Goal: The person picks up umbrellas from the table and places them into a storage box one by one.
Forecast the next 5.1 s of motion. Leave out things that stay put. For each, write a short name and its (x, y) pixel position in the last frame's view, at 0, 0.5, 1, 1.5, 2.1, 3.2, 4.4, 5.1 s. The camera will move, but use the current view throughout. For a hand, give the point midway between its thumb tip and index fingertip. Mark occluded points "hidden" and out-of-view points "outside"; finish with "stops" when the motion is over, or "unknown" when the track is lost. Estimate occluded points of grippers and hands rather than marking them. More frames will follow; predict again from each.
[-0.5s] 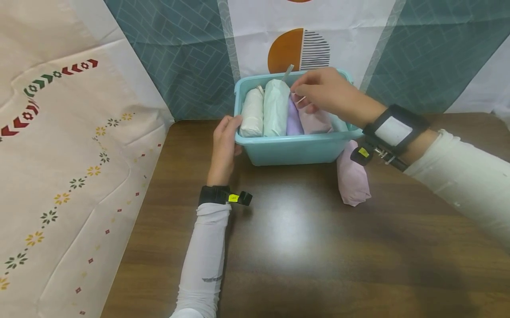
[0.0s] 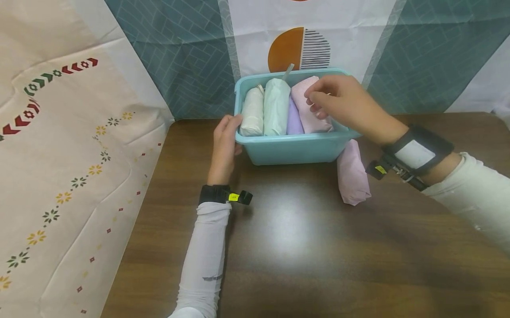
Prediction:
pink folded umbrella: (352, 173) (352, 173) (352, 173) (352, 173) (352, 173) (352, 173) (353, 173) (373, 165)
right hand: (308, 95) (325, 105) (334, 116) (347, 117) (355, 125) (377, 128) (353, 153) (375, 146)

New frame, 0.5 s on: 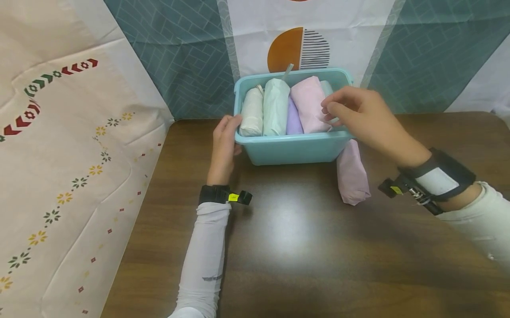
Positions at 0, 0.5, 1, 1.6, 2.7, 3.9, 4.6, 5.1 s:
pink folded umbrella: (352, 173) (352, 173) (352, 173) (352, 173) (352, 173) (352, 173) (372, 164) (383, 157)
right hand: (325, 105) (333, 116) (345, 117) (354, 125) (376, 128) (352, 153) (374, 146) (387, 142)

